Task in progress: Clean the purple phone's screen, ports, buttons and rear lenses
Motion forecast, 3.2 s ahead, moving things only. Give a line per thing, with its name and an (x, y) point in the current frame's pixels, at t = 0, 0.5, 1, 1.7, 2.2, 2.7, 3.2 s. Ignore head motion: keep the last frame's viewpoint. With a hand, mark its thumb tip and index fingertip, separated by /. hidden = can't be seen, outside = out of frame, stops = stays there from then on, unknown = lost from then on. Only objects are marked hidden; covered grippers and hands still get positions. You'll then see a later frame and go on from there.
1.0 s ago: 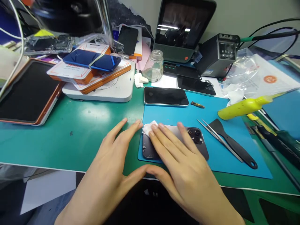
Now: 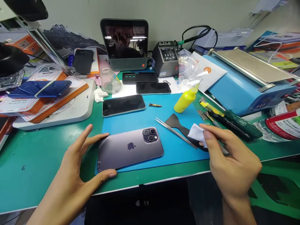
white cleaning cloth: (197, 134) (188, 130) (150, 140) (150, 142) (153, 149) (174, 173) hidden
left hand: (112, 163)/(89, 124) (107, 164)/(98, 135) (129, 159)/(127, 134) (133, 160)/(132, 137) (132, 160)/(132, 138) (137, 172)/(137, 150) unknown
right hand: (204, 133)/(200, 126) (194, 136)/(196, 127) (162, 144)/(153, 139) (163, 150)/(150, 141) (169, 151)/(152, 145) (187, 174)/(182, 182) (199, 111)/(200, 96)

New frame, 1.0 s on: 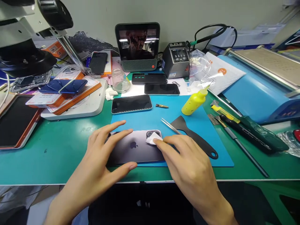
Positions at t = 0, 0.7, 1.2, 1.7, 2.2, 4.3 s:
white cleaning cloth: (153, 139) (153, 141) (156, 148) (175, 174) hidden (120, 148)
yellow squeeze bottle: (195, 102) (195, 102) (195, 102) (195, 102) (195, 102) (194, 150)
left hand: (132, 155)/(132, 131) (136, 157)/(136, 134) (135, 156)/(136, 135) (138, 168)/(140, 147) unknown
right hand: (165, 144)/(156, 139) (166, 150)/(153, 140) (171, 152)/(155, 144) (189, 178)/(183, 183) (207, 114)/(210, 98) (190, 150)/(181, 131)

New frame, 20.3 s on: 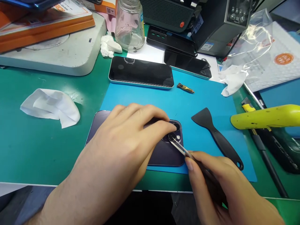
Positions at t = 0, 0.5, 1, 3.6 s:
metal tweezers: (195, 162) (192, 163) (193, 163) (215, 141)
right hand: (193, 163)/(190, 153) (187, 160)/(188, 150) (190, 161)/(186, 154) (216, 138)/(212, 141)

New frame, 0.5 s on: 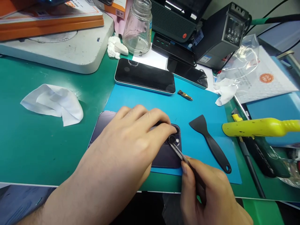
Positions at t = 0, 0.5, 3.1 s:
metal tweezers: (188, 166) (190, 166) (210, 146)
right hand: (184, 163)/(185, 154) (187, 164)/(184, 157) (210, 143)/(206, 146)

